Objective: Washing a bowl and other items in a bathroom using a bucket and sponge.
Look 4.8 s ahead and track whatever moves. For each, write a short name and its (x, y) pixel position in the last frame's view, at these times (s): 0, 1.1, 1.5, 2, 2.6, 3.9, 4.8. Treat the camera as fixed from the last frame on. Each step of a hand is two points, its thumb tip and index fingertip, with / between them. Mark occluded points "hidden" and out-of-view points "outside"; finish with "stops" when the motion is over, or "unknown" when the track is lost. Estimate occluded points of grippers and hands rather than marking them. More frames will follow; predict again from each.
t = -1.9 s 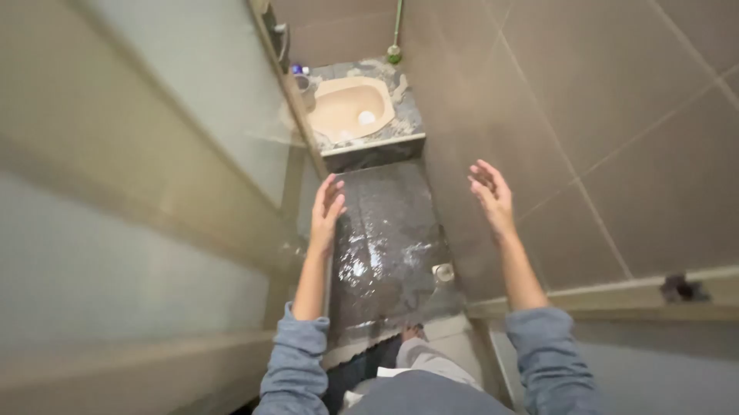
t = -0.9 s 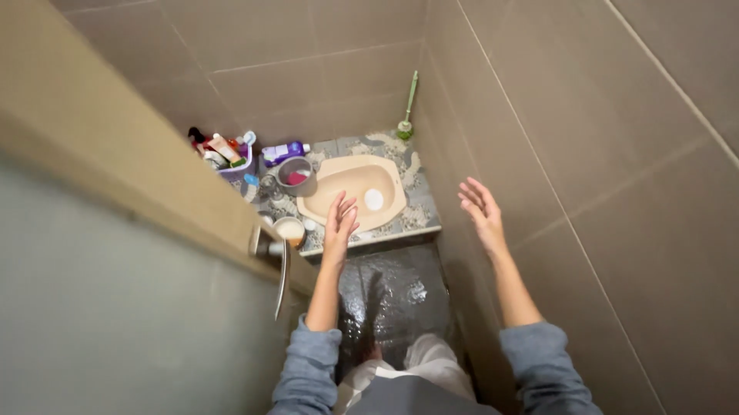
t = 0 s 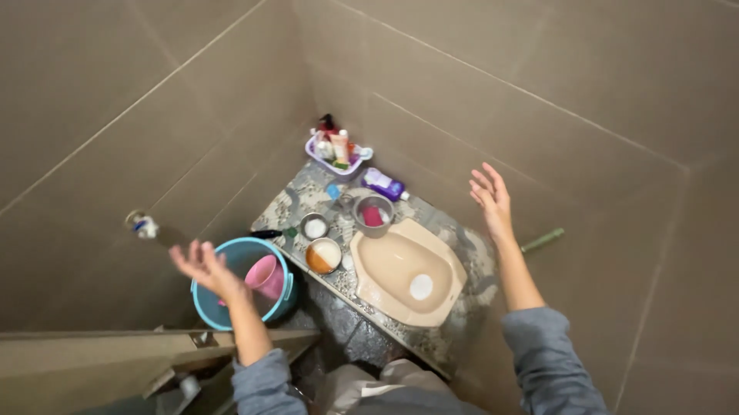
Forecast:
orange and white bowl: (323, 256) (323, 256) (323, 256) (323, 256) (323, 256) (323, 256) (361, 250)
pink sponge: (372, 216) (372, 216) (372, 216) (372, 216) (372, 216) (372, 216) (373, 159)
left hand: (209, 244)/(177, 244) (297, 293)/(264, 290) (300, 286)/(274, 279) (308, 280)/(285, 271) (299, 234)/(286, 219) (351, 238)/(345, 234) (355, 258)/(343, 247)
right hand: (476, 185)/(484, 163) (448, 195)/(446, 169) (443, 215)/(441, 191) (427, 210)/(428, 188) (400, 211)/(406, 193) (410, 201)/(412, 193) (406, 209)/(418, 191)

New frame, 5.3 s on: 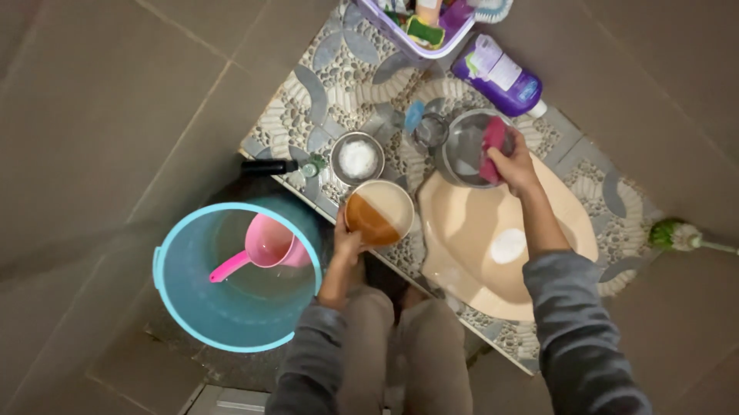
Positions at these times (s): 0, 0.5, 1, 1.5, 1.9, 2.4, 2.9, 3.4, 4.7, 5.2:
orange and white bowl: (379, 213) (411, 215) (477, 198) (600, 246) (595, 268) (655, 284) (709, 297) (706, 312) (644, 297) (677, 307)
pink sponge: (494, 148) (572, 142) (638, 222) outside outside (730, 400) (731, 265) (701, 265) (594, 381) (652, 274)
left hand: (360, 236)/(344, 202) (385, 246)/(370, 198) (465, 292)/(434, 210) (613, 382)/(581, 289) (579, 381)/(647, 334) (734, 400)/(726, 304) outside outside outside outside
right hand: (490, 148)/(504, 125) (654, 115)/(570, 121) outside/(728, 240) outside outside outside outside (672, 378)/outside outside (685, 409)/(700, 384)

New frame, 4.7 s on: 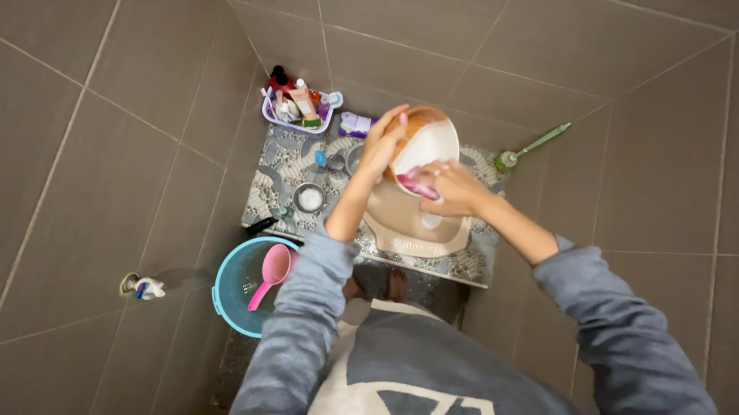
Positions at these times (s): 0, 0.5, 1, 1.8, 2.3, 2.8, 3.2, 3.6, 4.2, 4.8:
orange and white bowl: (421, 148) (419, 139) (421, 149) (414, 138) (416, 142) (414, 133) (422, 136) (408, 147) (417, 137) (428, 134)
pink sponge: (418, 184) (421, 139) (421, 154) (415, 139) (416, 155) (396, 166) (411, 170) (404, 179) (405, 169) (409, 167)
left hand: (406, 116)/(410, 108) (400, 117)/(399, 102) (401, 127)/(401, 112) (393, 114)/(392, 101) (396, 121)/(395, 107) (387, 103)/(390, 93) (419, 133)/(393, 111) (403, 118)/(390, 106) (406, 123)/(385, 105) (411, 117)/(400, 98)
right hand: (423, 207)/(410, 178) (421, 160)/(428, 153) (413, 176)/(427, 165) (411, 163)/(422, 149) (413, 179)/(421, 170) (383, 199)/(373, 147) (395, 176)/(405, 166) (410, 190)/(406, 176) (413, 182)/(409, 172) (414, 186)/(411, 171)

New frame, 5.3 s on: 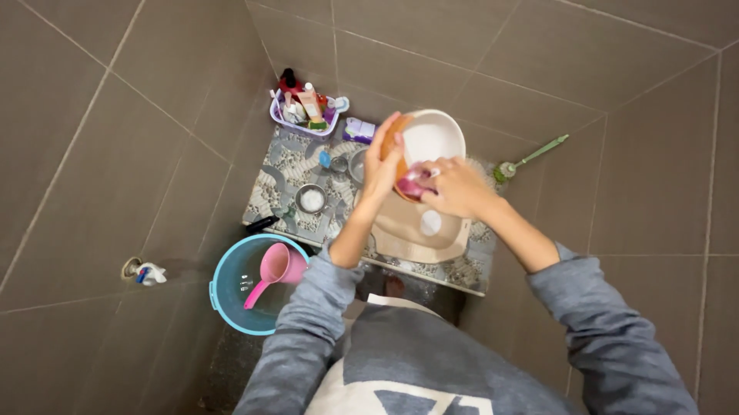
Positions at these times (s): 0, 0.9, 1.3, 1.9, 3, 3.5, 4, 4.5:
orange and white bowl: (424, 153) (432, 154) (439, 162) (440, 161) (441, 144) (430, 148) (439, 146) (435, 156)
pink sponge: (415, 183) (404, 145) (417, 145) (418, 149) (464, 168) (467, 191) (458, 103) (443, 119)
left hand: (400, 134)/(398, 114) (394, 143)/(394, 127) (405, 142)/(405, 129) (399, 138)/(406, 126) (440, 174)/(426, 125) (376, 130)/(404, 125) (425, 144)/(422, 151) (417, 152)/(420, 154)
right hand: (421, 195)/(416, 185) (398, 173)/(407, 132) (414, 149)/(428, 143) (422, 176)/(418, 151) (469, 115)/(451, 115) (488, 139)/(451, 132) (466, 106)/(451, 98) (426, 112)/(439, 119)

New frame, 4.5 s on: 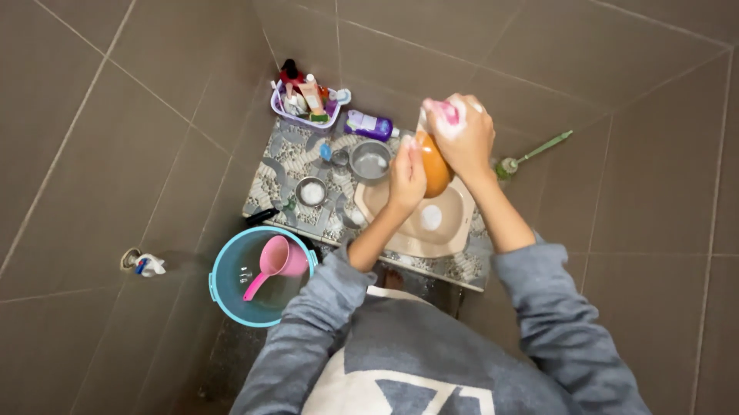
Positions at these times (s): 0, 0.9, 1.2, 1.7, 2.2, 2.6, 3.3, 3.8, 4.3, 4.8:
orange and white bowl: (436, 150) (421, 132) (432, 146) (420, 144) (444, 157) (443, 172) (446, 136) (433, 137) (443, 163) (427, 149)
pink sponge: (446, 113) (485, 125) (445, 87) (454, 132) (459, 105) (446, 116) (432, 163) (500, 142) (443, 114) (452, 136)
left hand: (419, 146)/(421, 148) (369, 133)/(392, 119) (386, 129)/(402, 121) (380, 127)/(397, 121) (425, 152)/(432, 146) (429, 157)/(434, 156) (401, 147)/(424, 138) (377, 144)/(395, 129) (393, 138)/(411, 150) (375, 148)/(398, 143)
right hand: (429, 105)/(442, 113) (473, 136)/(485, 106) (440, 105)/(445, 72) (450, 145)/(451, 131) (471, 98)/(460, 114) (457, 112)/(455, 119) (420, 184)/(425, 157) (506, 145)/(494, 121) (422, 122)/(427, 109) (431, 154)/(446, 124)

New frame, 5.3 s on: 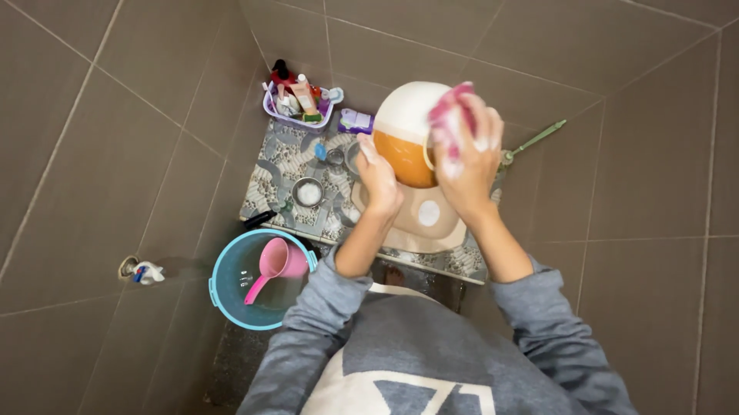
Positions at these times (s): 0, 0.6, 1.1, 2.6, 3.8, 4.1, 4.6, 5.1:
orange and white bowl: (416, 134) (424, 141) (460, 137) (432, 160) (435, 170) (424, 157) (440, 143) (424, 148)
pink sponge: (451, 119) (455, 181) (508, 179) (414, 158) (442, 184) (428, 142) (416, 166) (430, 145)
left hand: (358, 137)/(384, 124) (410, 159)/(410, 167) (464, 191)/(430, 183) (406, 151)/(399, 127) (401, 153)/(401, 133) (381, 143)/(385, 124) (401, 135)/(403, 109) (393, 135)/(392, 113)
right hand: (446, 131)/(454, 105) (499, 120)/(442, 118) (499, 139)/(483, 125) (415, 188)/(408, 154) (439, 194)/(451, 188) (426, 163)/(432, 135) (417, 158)/(403, 156) (433, 167)/(439, 158)

